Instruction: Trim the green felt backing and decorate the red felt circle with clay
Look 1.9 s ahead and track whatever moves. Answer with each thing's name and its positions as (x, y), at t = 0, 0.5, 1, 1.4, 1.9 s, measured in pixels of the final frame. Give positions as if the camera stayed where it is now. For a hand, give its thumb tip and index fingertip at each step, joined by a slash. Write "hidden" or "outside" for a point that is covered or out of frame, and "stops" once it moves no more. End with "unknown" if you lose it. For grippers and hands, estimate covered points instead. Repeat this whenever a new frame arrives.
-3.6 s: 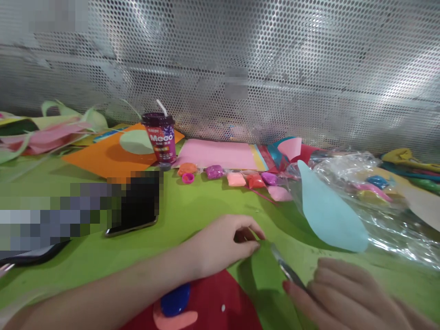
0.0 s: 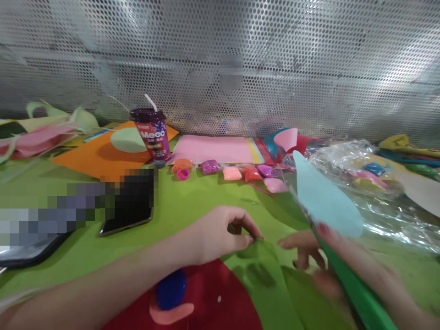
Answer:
green utility knife: (344, 273) (300, 267) (299, 263) (306, 269) (291, 267)
left hand: (250, 243)/(257, 238) (245, 244)/(256, 239) (244, 246)/(258, 245) (245, 246)/(255, 247) (246, 247)/(256, 248)
right hand: (305, 264)/(292, 236) (283, 271)/(276, 244) (285, 278)/(273, 243) (276, 260)/(275, 240) (277, 269)/(272, 243)

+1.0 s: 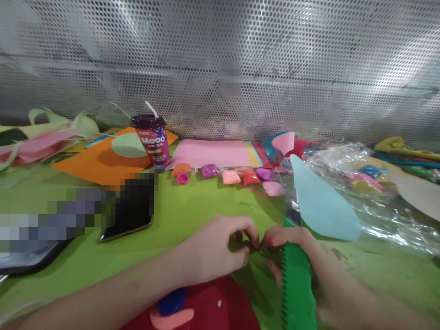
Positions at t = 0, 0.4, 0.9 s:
green utility knife: (297, 266) (303, 272) (289, 270)
right hand: (284, 281)/(271, 247) (274, 263)/(273, 243) (276, 272)/(270, 247)

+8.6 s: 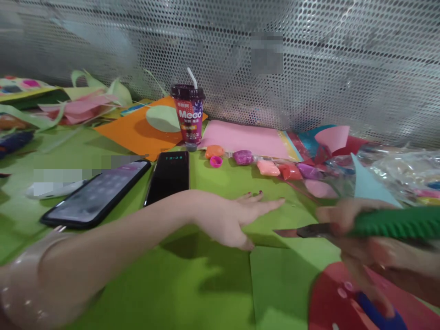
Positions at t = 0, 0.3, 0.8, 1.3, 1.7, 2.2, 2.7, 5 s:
green utility knife: (378, 223) (320, 200) (320, 208) (317, 208) (318, 208) (314, 207) (316, 207) (346, 229)
left hand: (257, 254)/(284, 199) (253, 262)/(281, 203) (251, 254)/(278, 204) (253, 252)/(277, 203) (250, 256)/(275, 203) (255, 251)/(281, 204) (253, 255)/(281, 205) (257, 252)/(277, 205)
right hand: (362, 249)/(331, 233) (280, 220)/(287, 223) (282, 226)/(286, 232) (281, 230)/(286, 231) (280, 231)/(285, 233) (279, 227)/(285, 230) (280, 226)/(285, 229) (295, 244)/(293, 235)

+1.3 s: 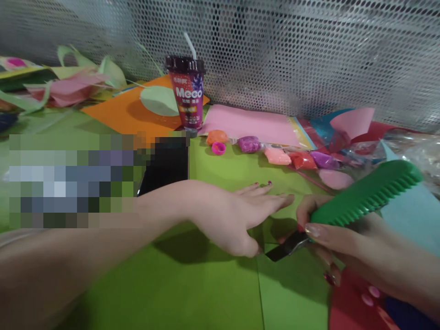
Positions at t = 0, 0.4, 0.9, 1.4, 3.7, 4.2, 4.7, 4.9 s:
green utility knife: (352, 203) (352, 203) (345, 201) (347, 200) (412, 235) (364, 197) (360, 205) (359, 206)
left hand: (263, 251)/(290, 195) (259, 255)/(288, 195) (265, 250)/(296, 197) (263, 253)/(295, 197) (268, 251)/(291, 197) (264, 241)/(288, 193) (264, 247)/(285, 189) (263, 246)/(286, 190)
right hand: (301, 228)/(306, 229) (299, 228)/(304, 230) (296, 223)/(304, 227) (297, 223)/(303, 226) (326, 249)/(321, 237) (295, 216)/(304, 226) (289, 232)/(302, 237) (292, 234)/(303, 241)

